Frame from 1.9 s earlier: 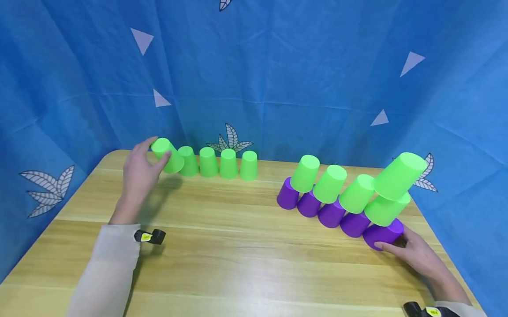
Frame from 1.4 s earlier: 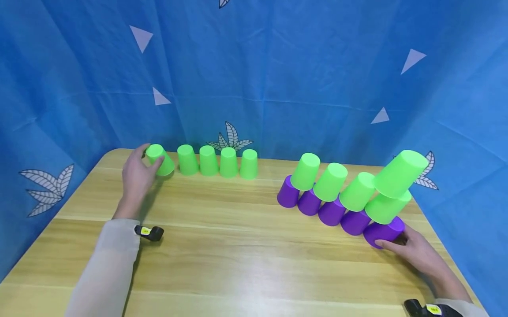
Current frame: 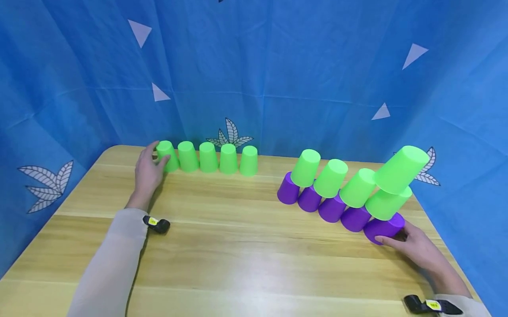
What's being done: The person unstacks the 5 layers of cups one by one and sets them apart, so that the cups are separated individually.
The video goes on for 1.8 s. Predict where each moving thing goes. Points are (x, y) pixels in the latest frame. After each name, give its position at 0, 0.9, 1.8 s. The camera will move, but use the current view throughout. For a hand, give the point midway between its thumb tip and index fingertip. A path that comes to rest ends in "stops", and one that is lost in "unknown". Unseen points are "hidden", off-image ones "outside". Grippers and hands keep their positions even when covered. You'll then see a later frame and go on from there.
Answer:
left hand: (165, 148) (198, 134) (325, 144)

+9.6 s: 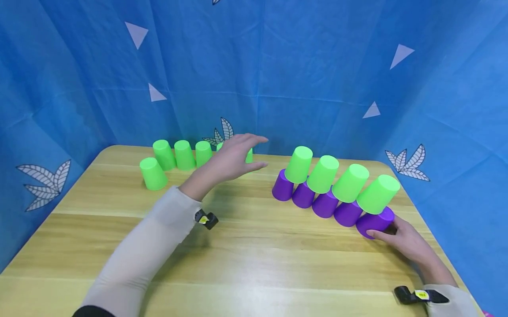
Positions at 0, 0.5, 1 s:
left hand: (268, 153) (304, 152) (311, 156)

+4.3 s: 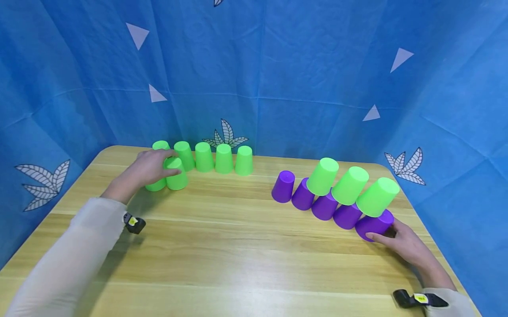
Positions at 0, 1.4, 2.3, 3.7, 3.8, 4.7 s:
green plastic cup: (322, 177) (322, 177) (322, 177) (309, 172) (305, 171) (253, 165)
left hand: (182, 163) (222, 157) (303, 160) (319, 162) (315, 161) (262, 157)

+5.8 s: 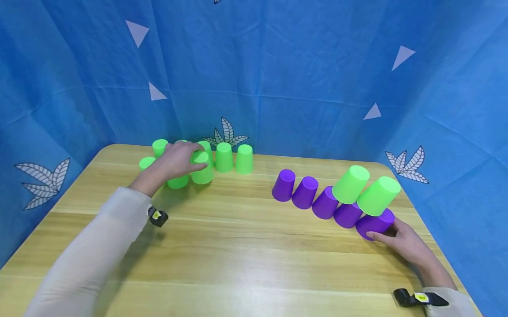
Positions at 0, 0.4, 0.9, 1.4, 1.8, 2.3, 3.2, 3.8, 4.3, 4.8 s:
green plastic cup: (351, 185) (351, 185) (351, 185) (351, 185) (351, 185) (351, 185) (351, 185) (351, 185) (349, 185) (319, 176)
left hand: (208, 158) (204, 160) (203, 161) (205, 160) (227, 157) (279, 158) (363, 174) (362, 173) (359, 174) (326, 168)
right hand: (371, 222) (371, 222) (371, 222) (372, 223) (372, 223) (371, 223) (371, 222) (372, 222) (381, 213) (381, 213)

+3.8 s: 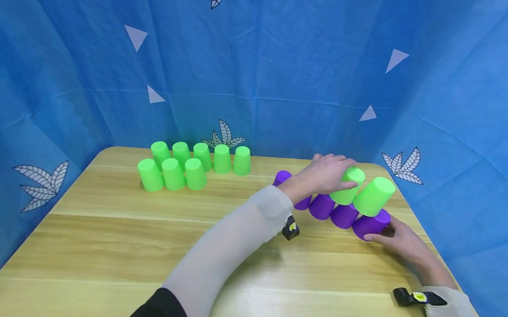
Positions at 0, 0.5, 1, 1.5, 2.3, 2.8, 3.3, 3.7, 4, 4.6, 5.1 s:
green plastic cup: (347, 186) (345, 186) (315, 177) (273, 175) (229, 171) (221, 173) (218, 174) stops
left hand: (358, 174) (354, 174) (322, 169) (278, 167) (235, 161) (226, 162) (224, 163) (222, 163) (221, 164) (227, 161) (273, 167)
right hand: (368, 222) (376, 213) stops

